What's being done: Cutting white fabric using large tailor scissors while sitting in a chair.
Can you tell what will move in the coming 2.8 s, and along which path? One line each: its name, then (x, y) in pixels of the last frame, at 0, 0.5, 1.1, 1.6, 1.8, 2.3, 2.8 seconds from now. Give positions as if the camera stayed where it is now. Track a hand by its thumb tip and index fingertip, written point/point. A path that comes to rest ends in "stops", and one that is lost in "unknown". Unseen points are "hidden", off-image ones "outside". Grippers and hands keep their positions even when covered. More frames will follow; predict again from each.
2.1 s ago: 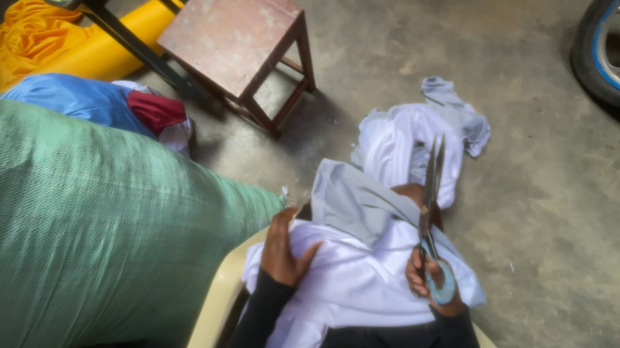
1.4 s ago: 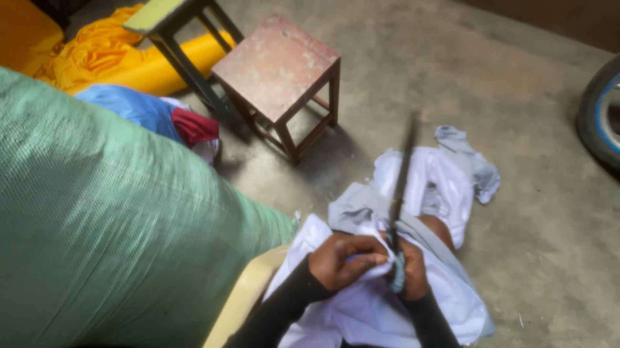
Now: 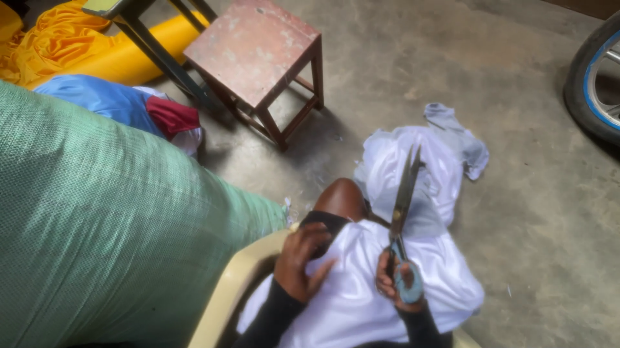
large tailor scissors with blue-wrapped handle: (398, 224) (413, 221) (431, 234) (440, 243) (433, 240) (432, 253) (422, 284)
white garment with grey sleeves: (368, 280) (371, 278) (374, 275) (373, 281) (379, 281) (378, 278) (386, 279)
left hand: (333, 258)/(328, 238) (360, 222)/(345, 232) (361, 279)/(368, 254) (351, 259)/(338, 230) (372, 257)/(371, 234) (361, 242)/(360, 241) (361, 250)/(360, 241)
right hand: (405, 267)/(385, 267) (404, 280)/(397, 270) (402, 285)/(407, 277) (408, 293)/(405, 280) (404, 292)/(400, 279) (412, 310)/(408, 299) (432, 332)/(422, 347)

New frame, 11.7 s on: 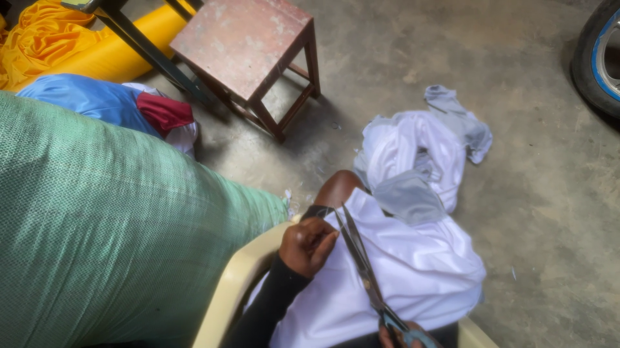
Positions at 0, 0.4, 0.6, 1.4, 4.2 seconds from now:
large tailor scissors with blue-wrapped handle: (371, 288) (370, 280) (381, 276) (436, 210) (484, 271)
white garment with grey sleeves: (392, 266) (395, 266) (391, 264) (382, 269) (386, 253)
left hand: (335, 233)/(333, 236) (338, 238)/(335, 242) (319, 226)/(321, 227) (384, 194)/(376, 197) (302, 226)/(303, 228)
right hand: (404, 341)/(388, 346) (408, 333)/(392, 337) (412, 329)/(397, 330) (473, 291)/(426, 275) (454, 335)/(435, 310)

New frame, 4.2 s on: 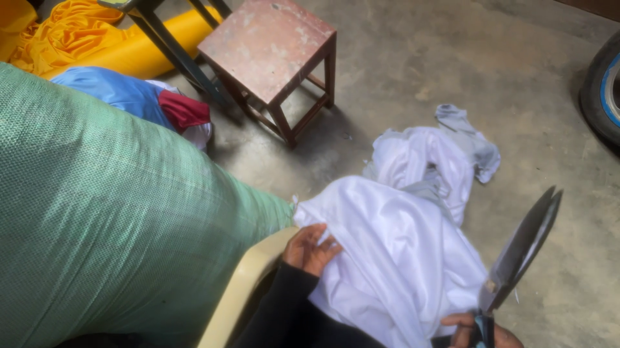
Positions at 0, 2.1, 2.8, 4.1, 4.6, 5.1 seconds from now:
large tailor scissors with blue-wrapped handle: (494, 285) (491, 299) (397, 216) (397, 224) (415, 217) (390, 219)
left hand: (316, 229)/(317, 231) (322, 177)/(334, 167) (305, 234)/(294, 227) (318, 221)/(322, 215) (368, 254)/(369, 252) (353, 246)/(329, 228)
right hand: (463, 347)/(444, 321) (459, 330)/(446, 328) (379, 250)/(383, 251) (379, 262)/(385, 261) (393, 257)/(399, 258) (371, 257)/(377, 257)

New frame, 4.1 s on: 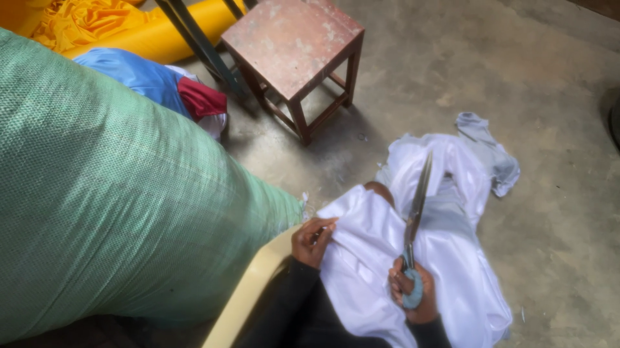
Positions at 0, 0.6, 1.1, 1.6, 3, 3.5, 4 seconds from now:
large tailor scissors with blue-wrapped handle: (411, 234) (431, 229) (404, 228) (403, 228) hidden hidden (378, 297)
left hand: (331, 225)/(336, 219) (380, 263)/(381, 261) (366, 254)/(343, 233) (326, 218)/(326, 214) (339, 235)/(337, 232) (334, 233)/(333, 230) (340, 238)/(338, 236)
right hand: (390, 271)/(396, 270) (405, 268)/(411, 269) (382, 265)/(388, 265) (382, 265)/(388, 264) unknown

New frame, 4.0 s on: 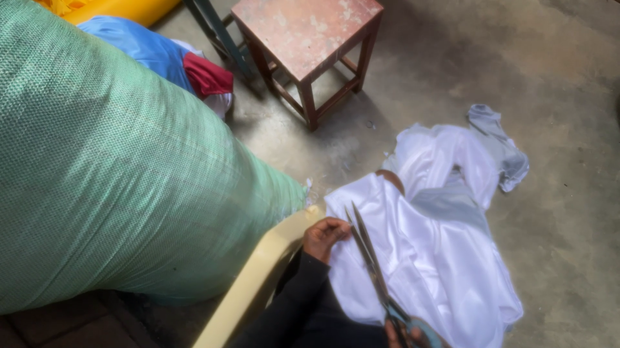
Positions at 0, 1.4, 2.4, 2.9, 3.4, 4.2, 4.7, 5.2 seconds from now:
large tailor scissors with blue-wrapped handle: (381, 288) (394, 221) hidden hidden (374, 276) (391, 239) (365, 214) (380, 221)
left hand: (348, 228)/(346, 225) (349, 233)/(354, 222) (353, 228)/(351, 224) (342, 220)/(342, 220) (340, 222)/(342, 221) (370, 261)/(360, 226) (369, 283)/(383, 280) (330, 216)/(336, 217)
right hand: (414, 329)/(390, 320) (430, 267)/(396, 271) unknown

